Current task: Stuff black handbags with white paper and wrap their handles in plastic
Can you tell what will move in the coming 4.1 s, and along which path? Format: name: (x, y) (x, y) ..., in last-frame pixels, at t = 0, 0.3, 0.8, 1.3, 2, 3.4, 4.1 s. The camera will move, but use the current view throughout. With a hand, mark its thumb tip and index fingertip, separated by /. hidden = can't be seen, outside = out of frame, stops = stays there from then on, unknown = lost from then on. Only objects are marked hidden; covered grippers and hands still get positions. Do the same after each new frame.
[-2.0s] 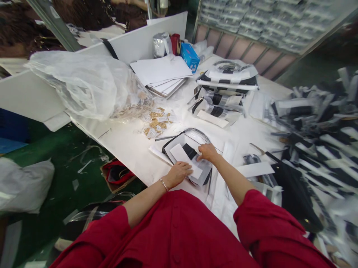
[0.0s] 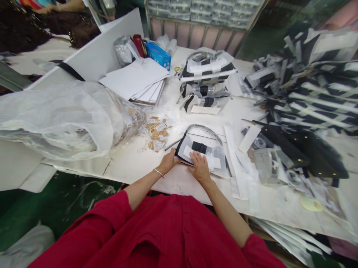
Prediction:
black handbag with white paper and plastic wrapping: (202, 155) (203, 154) (202, 155) (202, 154) (203, 153) (204, 143) (199, 134)
left hand: (179, 160)/(176, 151) (179, 157)/(178, 145) (181, 159)/(188, 157) unknown
right hand: (190, 166)/(190, 154) (192, 164)/(190, 154) (190, 164)/(188, 155) (190, 164)/(188, 155) (198, 160)/(198, 149) (244, 180)/(242, 182) (230, 173)/(228, 176)

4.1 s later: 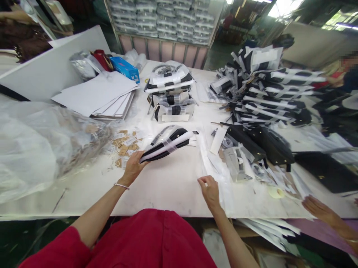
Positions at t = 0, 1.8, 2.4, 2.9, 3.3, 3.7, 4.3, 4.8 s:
black handbag with white paper and plastic wrapping: (167, 144) (166, 164) (165, 163) (168, 162) (169, 165) (171, 165) (171, 164) (168, 165)
left hand: (149, 160)/(146, 153) (150, 175)/(154, 172) (150, 172)/(155, 170) (152, 172)/(157, 170) (151, 171)/(156, 166) (150, 172)/(157, 170) stops
right hand: (200, 179)/(199, 183) (168, 147)/(174, 145) (163, 152)/(167, 152) (156, 162)/(158, 163) (156, 175)/(151, 172) (149, 203)/(146, 196) (147, 196)/(148, 199) (153, 177)/(152, 175)

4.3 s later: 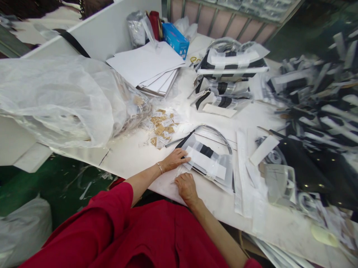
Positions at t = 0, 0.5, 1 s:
right hand: (176, 180)/(176, 183) (190, 167)/(188, 165) (191, 161)/(189, 160)

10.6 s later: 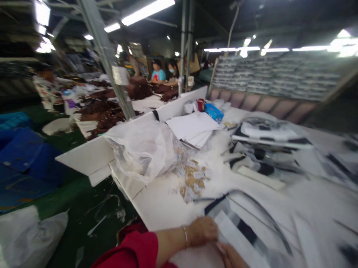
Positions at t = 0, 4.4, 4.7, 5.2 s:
black handbag with white paper and plastic wrapping: (243, 237) (251, 248) (251, 247) (249, 254)
left hand: (215, 237)/(213, 237) (225, 247)/(233, 238) (228, 246)/(232, 237) (226, 243)/(230, 236)
right hand: (216, 224)/(214, 221) outside (268, 266)/outside (229, 227)/(230, 222)

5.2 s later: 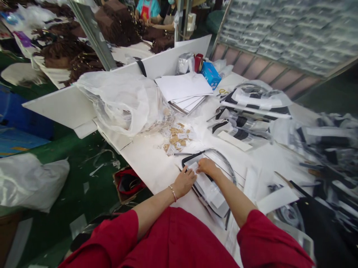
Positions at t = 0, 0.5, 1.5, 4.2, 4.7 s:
black handbag with white paper and plastic wrapping: (207, 186) (207, 185) (208, 180) (199, 156) (199, 157)
left hand: (193, 181)/(197, 177) (191, 180)/(197, 177) (188, 181)/(197, 176) (191, 164)/(191, 163) (187, 171)/(188, 168)
right hand: (198, 172)/(199, 169) (210, 156)/(215, 152) (203, 163)/(206, 157) unknown

